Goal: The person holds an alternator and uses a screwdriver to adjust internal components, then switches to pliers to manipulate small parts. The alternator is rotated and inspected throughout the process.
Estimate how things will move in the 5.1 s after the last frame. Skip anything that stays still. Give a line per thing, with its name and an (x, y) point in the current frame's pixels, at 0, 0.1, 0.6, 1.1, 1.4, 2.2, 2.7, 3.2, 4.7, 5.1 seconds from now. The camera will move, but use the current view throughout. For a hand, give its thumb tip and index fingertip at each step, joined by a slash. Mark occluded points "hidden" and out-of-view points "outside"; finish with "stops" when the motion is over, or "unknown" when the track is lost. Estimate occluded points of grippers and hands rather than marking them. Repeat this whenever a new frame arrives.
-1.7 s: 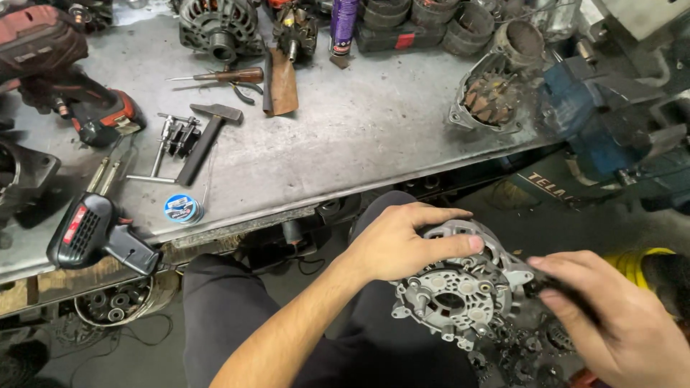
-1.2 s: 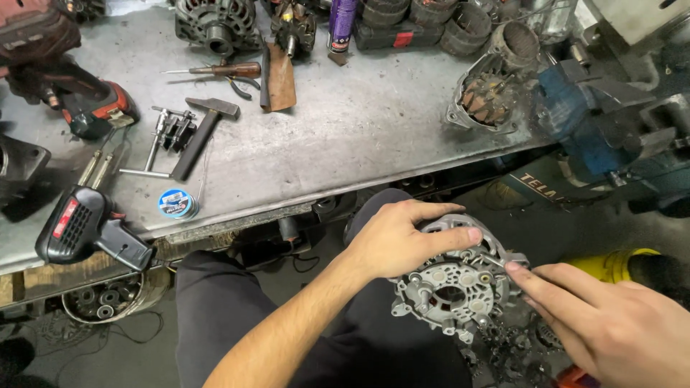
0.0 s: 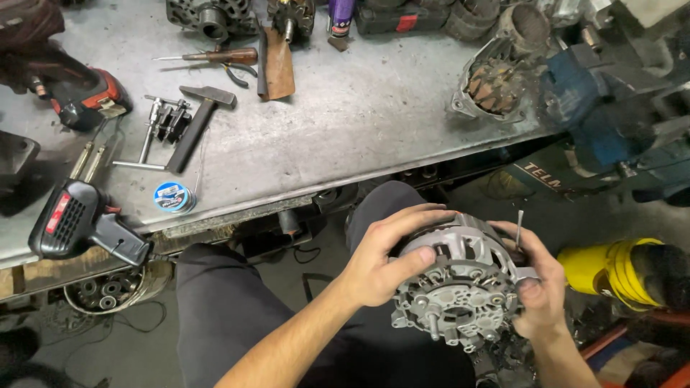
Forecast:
silver alternator housing with copper stator: (458, 282) (453, 283) (429, 270) (421, 279) (418, 297) (389, 284) (399, 267) (447, 290) stops
small black-handled screwdriver: (519, 237) (513, 235) (460, 209) (472, 220) (489, 270) (370, 111) (297, 81) stops
left hand: (431, 258)/(451, 218) (421, 246)/(440, 218) (395, 241)/(401, 216) (381, 249)/(381, 220) (383, 286)/(396, 243) (330, 270)/(362, 248) (344, 261)/(367, 269) (398, 280)/(410, 288) (402, 239)/(418, 277) (407, 248)/(418, 285)
right hand: (524, 283)/(494, 226) (519, 282)/(487, 225) (486, 235)/(443, 216) (484, 265)/(452, 225) (489, 330)/(467, 250) (375, 124)/(372, 112) (415, 351)/(436, 211) (437, 353)/(485, 251) (424, 355)/(446, 246) (429, 343)/(449, 255)

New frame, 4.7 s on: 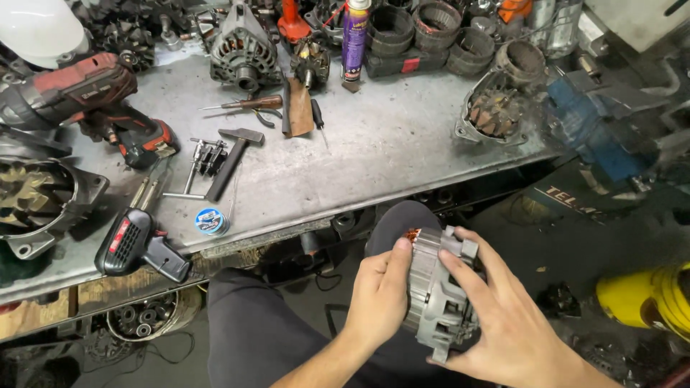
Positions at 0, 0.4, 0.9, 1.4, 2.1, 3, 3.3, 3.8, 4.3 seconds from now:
silver alternator housing with copper stator: (440, 293) (443, 294) (436, 280) (430, 260) (441, 261) (414, 209) (335, 184) (328, 181) (324, 181)
left hand: (403, 246)/(420, 282) (407, 254)/(419, 289) (399, 236)/(412, 273) (395, 293)/(387, 219) (383, 259)/(400, 212) (373, 161)/(387, 156) (297, 143)/(300, 158) (294, 142)/(298, 158) (240, 270)/(241, 269)
right hand: (433, 361)/(442, 251) (436, 349)/(444, 258) (440, 351)/(445, 231) (477, 266)/(442, 214) (502, 261)/(463, 225) (444, 167)/(421, 147) (323, 131)/(336, 147) (328, 142)/(344, 162) (381, 131)/(367, 139)

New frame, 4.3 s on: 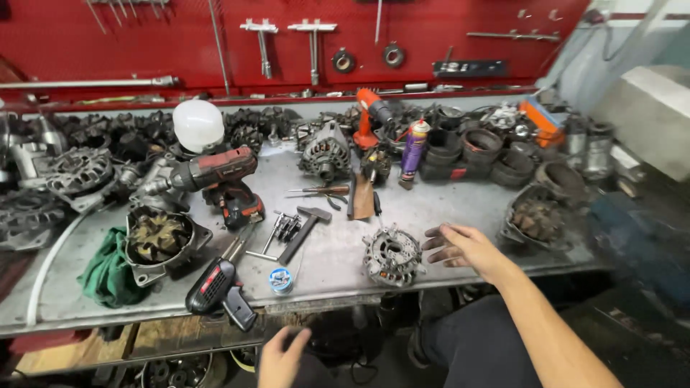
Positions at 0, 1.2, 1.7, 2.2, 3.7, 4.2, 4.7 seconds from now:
needle-nose pliers: (332, 199) (332, 199) (346, 213) (317, 220) (488, 315) (435, 272) (413, 272)
left hand: (306, 334)/(306, 334) (310, 368)/(293, 348) (346, 225)/(336, 233) (316, 216)/(310, 229) (467, 370)/(427, 364) (369, 292)/(372, 241) (359, 287)/(382, 236)
right hand: (443, 229)/(429, 234) (438, 347)/(427, 352) unknown

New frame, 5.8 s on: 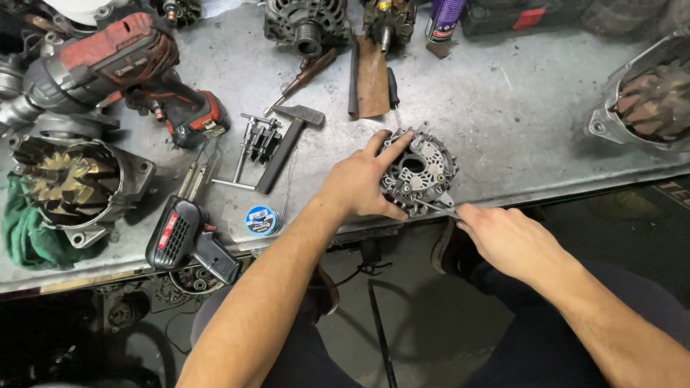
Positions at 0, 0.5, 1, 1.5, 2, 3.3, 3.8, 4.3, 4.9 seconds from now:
needle-nose pliers: (451, 212) (451, 214) (450, 228) (444, 226) (454, 215) (454, 214) (468, 230) (459, 220) (459, 215)
right hand: (468, 224)/(471, 229) (460, 225)/(464, 237) (453, 236)/(442, 242) (447, 238)/(451, 255) (469, 233)/(468, 230) (454, 216)/(452, 225) (473, 238)/(464, 239) (462, 222)/(450, 229) (454, 229)/(452, 245)

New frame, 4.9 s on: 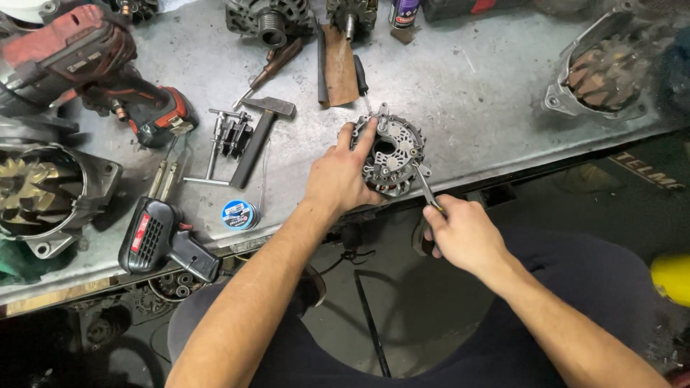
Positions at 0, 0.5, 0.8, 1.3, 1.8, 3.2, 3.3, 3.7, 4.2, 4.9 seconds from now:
silver alternator housing with copper stator: (390, 154) (391, 153) (386, 160) stops
needle-nose pliers: (431, 198) (437, 196) (439, 206) (433, 212) (434, 211) (461, 195) (467, 186) (456, 164) (450, 168) (444, 167)
left hand: (378, 201)/(372, 120) (375, 201)/(372, 118) (362, 208)/(374, 127) (341, 202)/(373, 136) (344, 203)/(372, 137) (368, 214)/(381, 132) (369, 213)/(382, 131) (369, 215)/(380, 133) stops
right hand: (428, 212)/(427, 229) (438, 199)/(430, 205) (441, 209)/(432, 215) (437, 222)/(427, 226) (438, 215)/(426, 221) (476, 215)/(471, 214) (496, 198)/(497, 188) (480, 170)/(467, 141) (477, 171)/(461, 142) (466, 171)/(450, 138)

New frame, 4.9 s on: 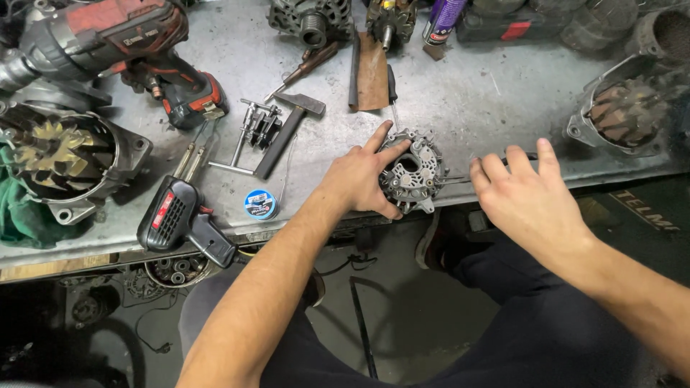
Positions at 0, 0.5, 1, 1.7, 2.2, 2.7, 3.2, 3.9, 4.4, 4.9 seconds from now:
silver alternator housing with copper stator: (411, 170) (400, 167) (379, 153) (375, 151) (376, 150) (376, 148) (378, 150) (376, 147) (370, 160) (369, 159)
needle-nose pliers: (471, 178) (454, 167) (413, 147) (430, 135) (434, 134) (422, 140) (427, 142) (412, 139) (469, 146) (435, 136)
left hand: (389, 219)/(408, 141) (380, 211)/(398, 140) (356, 196)/(379, 128) (355, 198)/(376, 123) (379, 197)/(374, 117) (375, 197)/(370, 124) (377, 197)/(371, 126) (378, 195)/(371, 123) (343, 198)/(369, 139) (345, 199)/(372, 132)
right hand: (493, 184)/(480, 151) (456, 175)/(444, 165) (424, 151)/(405, 153) (417, 132)/(443, 104) (450, 100)/(446, 83) (428, 122)/(437, 84) (441, 120)/(455, 100) (422, 146)/(423, 136) (495, 138)/(510, 99) (465, 118)/(479, 86)

